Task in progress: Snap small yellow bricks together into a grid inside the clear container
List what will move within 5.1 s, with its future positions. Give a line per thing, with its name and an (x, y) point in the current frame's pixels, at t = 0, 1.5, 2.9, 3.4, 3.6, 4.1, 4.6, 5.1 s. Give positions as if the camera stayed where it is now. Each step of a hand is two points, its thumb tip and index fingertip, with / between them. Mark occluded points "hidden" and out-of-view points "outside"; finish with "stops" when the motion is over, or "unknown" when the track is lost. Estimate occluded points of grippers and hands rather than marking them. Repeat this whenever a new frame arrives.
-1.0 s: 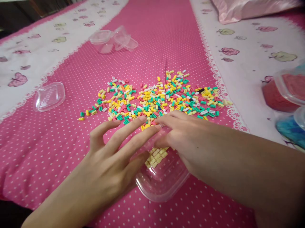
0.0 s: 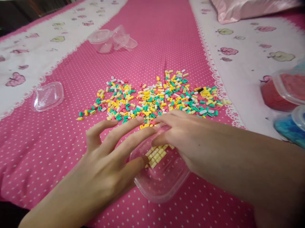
clear plastic container: (160, 166) (163, 164) (162, 165) (164, 164) (164, 165) (168, 165) (167, 167) (165, 168)
left hand: (147, 164)/(152, 156) (149, 169)/(151, 168) (151, 169)/(150, 169) (148, 166)/(156, 163) (147, 165)/(156, 160) (149, 162)/(151, 162) (148, 163)/(153, 161) (149, 170)/(158, 155)

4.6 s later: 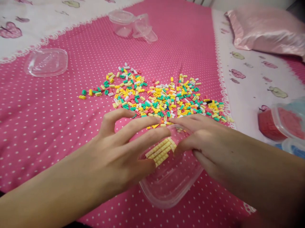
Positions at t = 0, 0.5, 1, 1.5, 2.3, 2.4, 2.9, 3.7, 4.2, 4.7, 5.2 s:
clear plastic container: (170, 167) (169, 168) (167, 167) (167, 166) (166, 167) (166, 167) (166, 167) (166, 166) (166, 165) (167, 162) (165, 161)
left hand: (154, 159)/(156, 158) (155, 167)/(164, 153) (161, 188)/(165, 158) (160, 191)/(167, 156) (156, 163)/(164, 154) (156, 162)/(163, 153) (153, 159)/(163, 151) (149, 157)/(165, 144) (150, 158)/(169, 140) (153, 163)/(160, 152) (150, 166)/(154, 163)
right hand: (187, 142)/(172, 150) (190, 140)/(175, 151) (184, 138)/(164, 145) (188, 139)/(168, 143) (180, 139)/(167, 154) (179, 138)/(167, 153) (179, 140)/(169, 155) (169, 156)/(164, 141) (185, 140)/(175, 152) (197, 101)/(188, 98) (200, 97)/(197, 97)

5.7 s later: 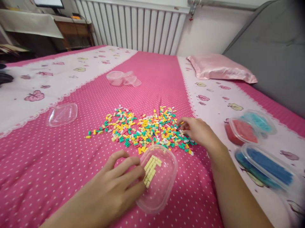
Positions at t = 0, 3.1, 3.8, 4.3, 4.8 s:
clear plastic container: (156, 179) hidden (151, 169) (154, 174) (157, 173)
right hand: (185, 132)/(177, 127) (185, 129)/(183, 129) (191, 126)/(192, 124) (191, 136)/(192, 136) (166, 149)/(164, 152)

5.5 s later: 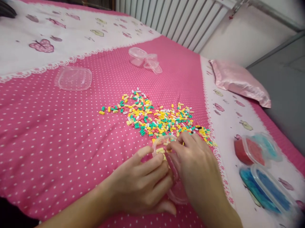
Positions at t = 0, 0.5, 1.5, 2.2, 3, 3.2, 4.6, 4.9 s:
grid of pale yellow bricks: (162, 156) (162, 156) (166, 161) (166, 160) (165, 164) (166, 165) stops
small pale yellow brick: (168, 151) (163, 149) (164, 146) (164, 146) hidden hidden hidden hidden
left hand: (184, 213)/(170, 174) (182, 209)/(169, 176) (180, 203)/(169, 177) (177, 203)/(170, 175) (168, 168)/(168, 145) (170, 170)/(168, 145) (170, 172)/(167, 153) (170, 172)/(166, 151)
right hand: (170, 150)/(168, 151) (167, 145)/(167, 147) (172, 144)/(172, 147) (175, 144)/(171, 147) (177, 152)/(165, 146) (178, 154)/(165, 148) (183, 152)/(168, 149) (183, 153)/(166, 148)

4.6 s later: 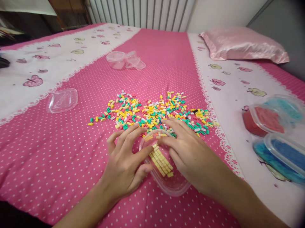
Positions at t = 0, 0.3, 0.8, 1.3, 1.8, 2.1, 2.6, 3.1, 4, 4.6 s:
clear plastic container: (165, 162) (165, 162) (165, 162) (166, 161) (169, 158) (168, 158) (167, 159) (167, 156) (168, 159) (167, 164)
grid of pale yellow bricks: (161, 161) (161, 161) (161, 160) (161, 159) (163, 157) (163, 156) (163, 159) (165, 155) (164, 158) (161, 164)
small pale yellow brick: hidden hidden hidden hidden hidden hidden hidden hidden (204, 122) (190, 130)
left hand: (153, 167)/(156, 148) (153, 167)/(156, 146) (153, 167)/(156, 145) (152, 168)/(155, 145) (149, 166)/(156, 139) (150, 166)/(157, 138) (150, 168)/(156, 144) (146, 162)/(158, 140) (151, 168)/(157, 144) (156, 171)/(159, 149)
right hand: (173, 143)/(160, 143) (173, 144)/(158, 143) (169, 143)/(157, 144) (177, 137)/(159, 137) (207, 124)/(199, 116) (203, 128)/(196, 121) (205, 130)/(196, 125) (210, 124)/(200, 119) (207, 123)/(203, 123) (176, 145)/(171, 149)

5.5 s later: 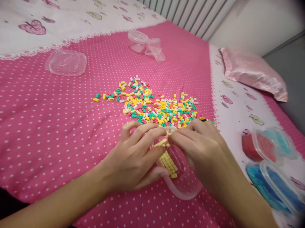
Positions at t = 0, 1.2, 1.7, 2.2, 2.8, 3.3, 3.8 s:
clear plastic container: (176, 165) (175, 162) (175, 162) (175, 161) (178, 160) (167, 151) (164, 151)
grid of pale yellow bricks: (167, 161) (170, 159) (170, 159) (172, 157) (172, 157) (166, 150) (163, 150)
left hand: (170, 174)/(167, 148) (170, 171)/(166, 149) (171, 172)/(166, 148) (170, 171)/(165, 151) (168, 169)/(166, 147) (142, 148)/(162, 134) (141, 148)/(158, 135)
right hand: (176, 137)/(174, 144) (171, 136)/(170, 140) (169, 137)/(168, 139) (183, 146)/(181, 156) (193, 144)/(185, 152) (228, 141)/(219, 134) (212, 129)/(214, 130)

